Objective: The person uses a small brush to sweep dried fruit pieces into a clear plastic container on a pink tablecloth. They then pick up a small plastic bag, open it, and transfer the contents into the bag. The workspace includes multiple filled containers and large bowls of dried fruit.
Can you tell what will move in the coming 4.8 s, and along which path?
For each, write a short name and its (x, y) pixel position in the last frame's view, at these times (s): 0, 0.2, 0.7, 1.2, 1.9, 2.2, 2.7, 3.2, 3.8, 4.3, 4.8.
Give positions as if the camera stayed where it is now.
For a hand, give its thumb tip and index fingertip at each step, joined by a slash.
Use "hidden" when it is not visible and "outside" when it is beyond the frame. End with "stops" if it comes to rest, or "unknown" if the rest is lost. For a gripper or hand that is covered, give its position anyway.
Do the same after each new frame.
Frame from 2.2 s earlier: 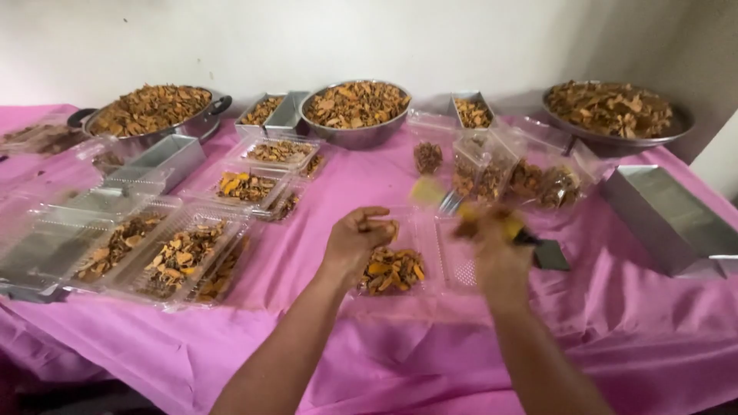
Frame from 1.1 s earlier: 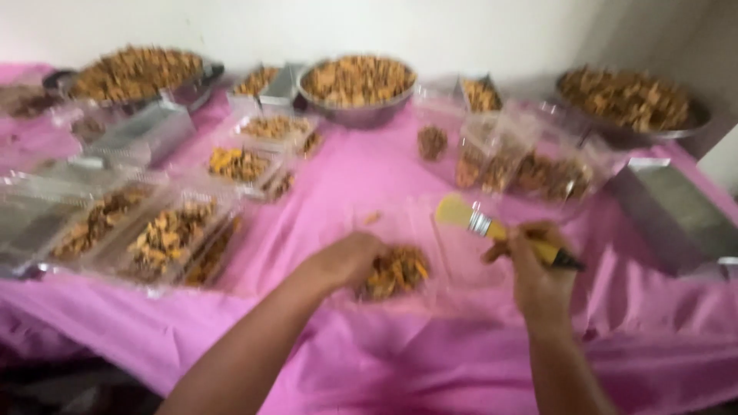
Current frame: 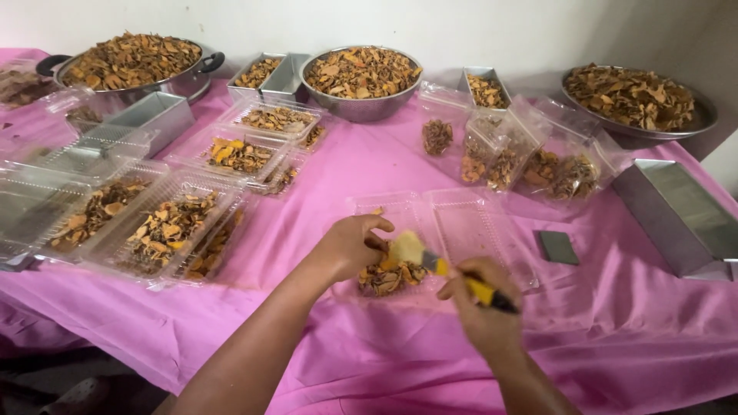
yellow-handled brush: (452, 272) (462, 278) (463, 275) (516, 281) (519, 287) (499, 283) (463, 269) (497, 256) (530, 273) (530, 277) (527, 279)
orange dried fruit slice: (389, 247) (393, 244) (394, 224) (386, 217) (375, 208) stops
small brown dried fruit piece: hidden hidden hidden hidden hidden (381, 237) (396, 251) (381, 213) hidden hidden hidden
left hand: (378, 259)/(394, 232) (385, 247)/(390, 220) (389, 227)/(392, 209) (370, 200)/(371, 195) (387, 239)/(395, 251) (378, 249)/(394, 226) (391, 259)/(398, 231) (377, 228)/(380, 215) (397, 237)/(394, 237) (411, 247)/(428, 267) (390, 257)/(398, 271)
right hand: (450, 275)/(451, 278) (465, 281)/(461, 286) (466, 272)/(466, 283) (523, 276)/(518, 277) (526, 282)/(522, 282) (501, 278)/(501, 281) (467, 264)/(466, 271) (511, 255)/(509, 256) (544, 274)/(542, 273) (543, 276)/(543, 275) (539, 278)/(536, 278)

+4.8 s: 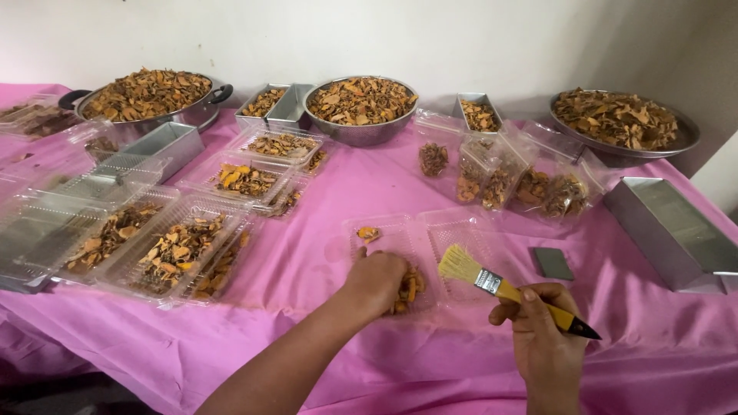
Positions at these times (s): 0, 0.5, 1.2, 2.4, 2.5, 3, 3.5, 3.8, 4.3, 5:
yellow-handled brush: (517, 295) (514, 294) (476, 289) (516, 303) (516, 303) (505, 301) (455, 301) (457, 290) (499, 283) (504, 291)
pale dried fruit chip: hidden hidden hidden hidden hidden hidden (388, 263) (390, 268) (374, 228) (372, 238)
left hand: (385, 276)/(393, 290) (385, 280)/(399, 285) (405, 274)/(407, 266) (402, 296)/(413, 303) (386, 291)/(397, 298) (381, 276)/(400, 269) (387, 272)/(395, 246) (391, 276)/(395, 251) (369, 227)/(378, 210) (405, 284)/(400, 290)
right hand: (528, 294)/(525, 294) (523, 294)/(521, 292) (485, 290)/(481, 293) (526, 300)/(522, 301) (525, 302)/(521, 301) (512, 299)/(508, 297) (454, 301)/(456, 302) (461, 293)/(458, 296) (507, 281)/(506, 283) (510, 288)/(506, 290)

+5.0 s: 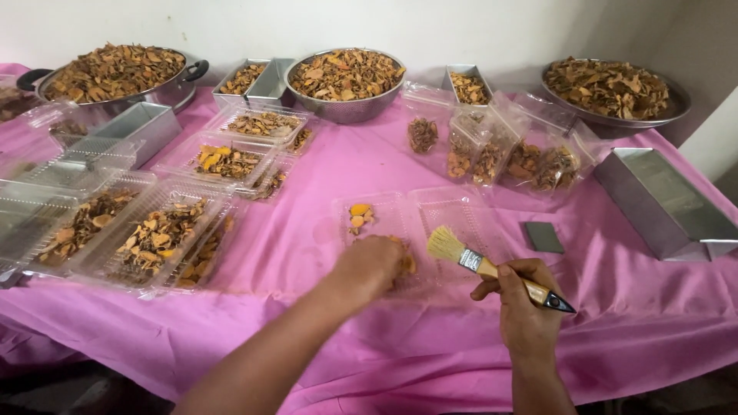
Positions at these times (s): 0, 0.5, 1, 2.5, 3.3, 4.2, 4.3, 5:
yellow-handled brush: (498, 271) (498, 273) (497, 273) (468, 277) (432, 271) (456, 302) (426, 313) (499, 289)
thin dark dried fruit piece: hidden hidden hidden (392, 248) (404, 262) (374, 270) (372, 269) hidden
left hand: (396, 267)/(391, 273) (384, 273)/(389, 280) (391, 273)/(396, 276) (395, 259)/(400, 262) (413, 268)/(415, 270) (382, 268)/(387, 257) (377, 273)/(377, 278) (359, 219)/(351, 209)
right hand: (504, 268)/(500, 270) (503, 269)/(501, 271) (502, 269)/(498, 270) (467, 276)/(468, 276) (426, 280)/(424, 260) (452, 319)/(465, 312) (425, 323)/(416, 312) (491, 287)/(488, 279)

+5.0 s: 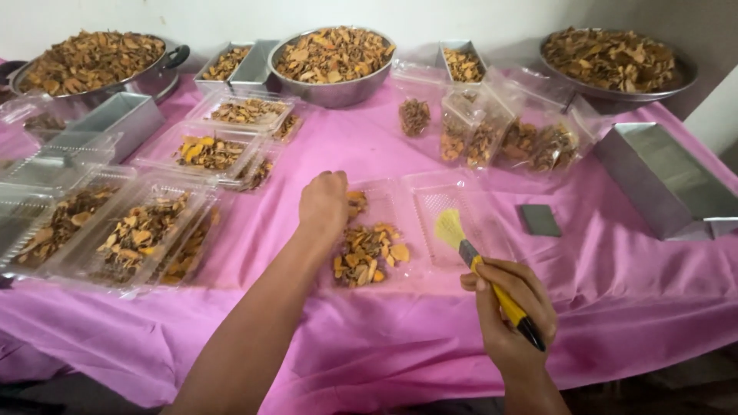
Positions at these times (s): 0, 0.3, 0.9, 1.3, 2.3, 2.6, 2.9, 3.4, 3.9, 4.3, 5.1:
yellow-handled brush: (489, 278) (483, 278) (487, 282) (441, 261) (435, 263) (437, 261) (452, 258) (457, 276) (483, 246) (478, 244) (473, 248)
left hand: (348, 207)/(339, 196) (335, 210)/(343, 222) (353, 217)/(368, 232) (369, 222)/(380, 235) (404, 266)/(400, 275) (384, 256)/(385, 263) (380, 232)/(387, 236) (374, 224)/(378, 223) (376, 220)/(376, 213) (371, 218)/(370, 211) (377, 212)/(381, 205)
right hand: (481, 276)/(477, 267) (474, 279)/(472, 270) (478, 283)/(475, 273) (428, 283)/(428, 260) (423, 283)/(419, 265) (425, 282)/(422, 263) (430, 279)/(434, 256) (461, 273)/(447, 274) (499, 243)/(484, 236) (495, 239)/(487, 234) (488, 234)/(484, 238)

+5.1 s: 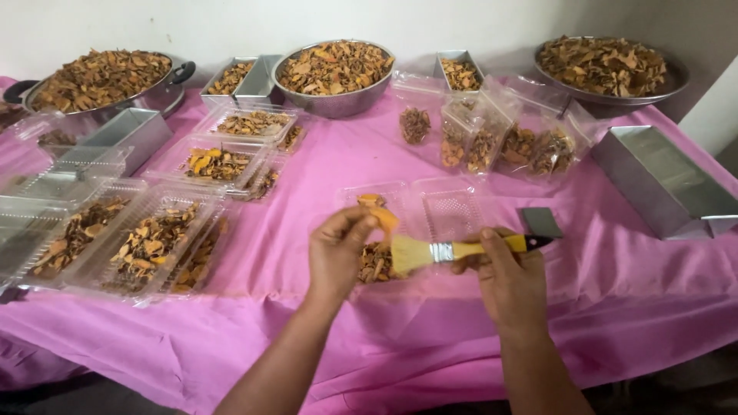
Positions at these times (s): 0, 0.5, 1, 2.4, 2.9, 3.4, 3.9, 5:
yellow-handled brush: (470, 249) (502, 256) (499, 257) (491, 238) (498, 251) (490, 255) (485, 256) (445, 255)
large orange dried fruit slice: (384, 218) (375, 201) (366, 202) (366, 202) (366, 202) (366, 202) (366, 202) hidden
small brown dried fruit piece: hidden hidden hidden (379, 212) (367, 199) hidden hidden hidden
left hand: (377, 216)/(380, 210) (370, 203)/(367, 202) (360, 235)/(384, 225) (377, 220)/(381, 193) (358, 204)/(364, 204) (356, 251)/(373, 252) (356, 243)/(378, 243) (372, 232)/(376, 215)
right hand: (484, 235)/(480, 240) (512, 245)/(495, 247) (507, 245)/(492, 246) (518, 237)/(510, 239) (516, 251)/(504, 251) (506, 253)/(496, 249) (500, 254)/(489, 247) (448, 248)/(435, 248)

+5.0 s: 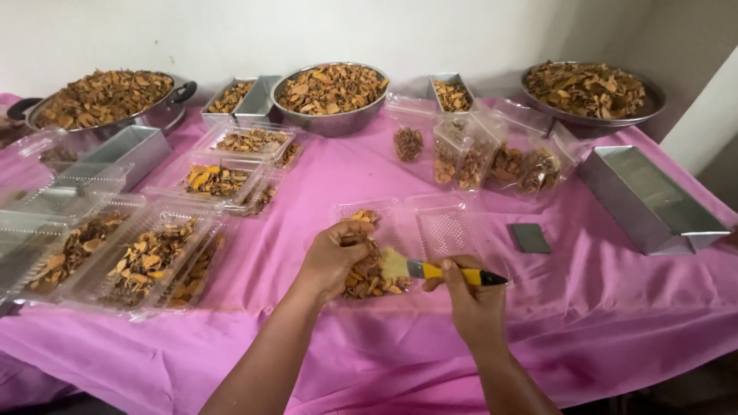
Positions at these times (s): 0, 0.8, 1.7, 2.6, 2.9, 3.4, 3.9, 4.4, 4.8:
yellow-handled brush: (443, 271) (459, 267) (484, 277) (434, 279) (446, 264) (436, 267) (455, 254) (475, 258) (485, 260)
small brown dried fruit piece: (370, 242) (367, 219) hidden hidden hidden hidden hidden hidden hidden
small brown dried fruit piece: hidden hidden hidden (372, 248) (376, 246) (375, 241) (376, 234) (368, 197) hidden
left hand: (369, 247)/(374, 230) (367, 234)/(365, 205) (358, 261)/(381, 265) (378, 253)/(384, 247) (380, 248)/(383, 239) (378, 248)/(384, 231) (375, 238)/(372, 222) (370, 192)/(376, 187) (357, 222)/(365, 230)
right hand: (446, 264)/(433, 263) (460, 258)/(450, 261) (491, 269)/(482, 267) (440, 273)/(427, 279) (451, 260)/(433, 263) (437, 261)/(432, 261) (467, 256)/(474, 246) (487, 254)/(477, 255) (497, 254)/(489, 255)

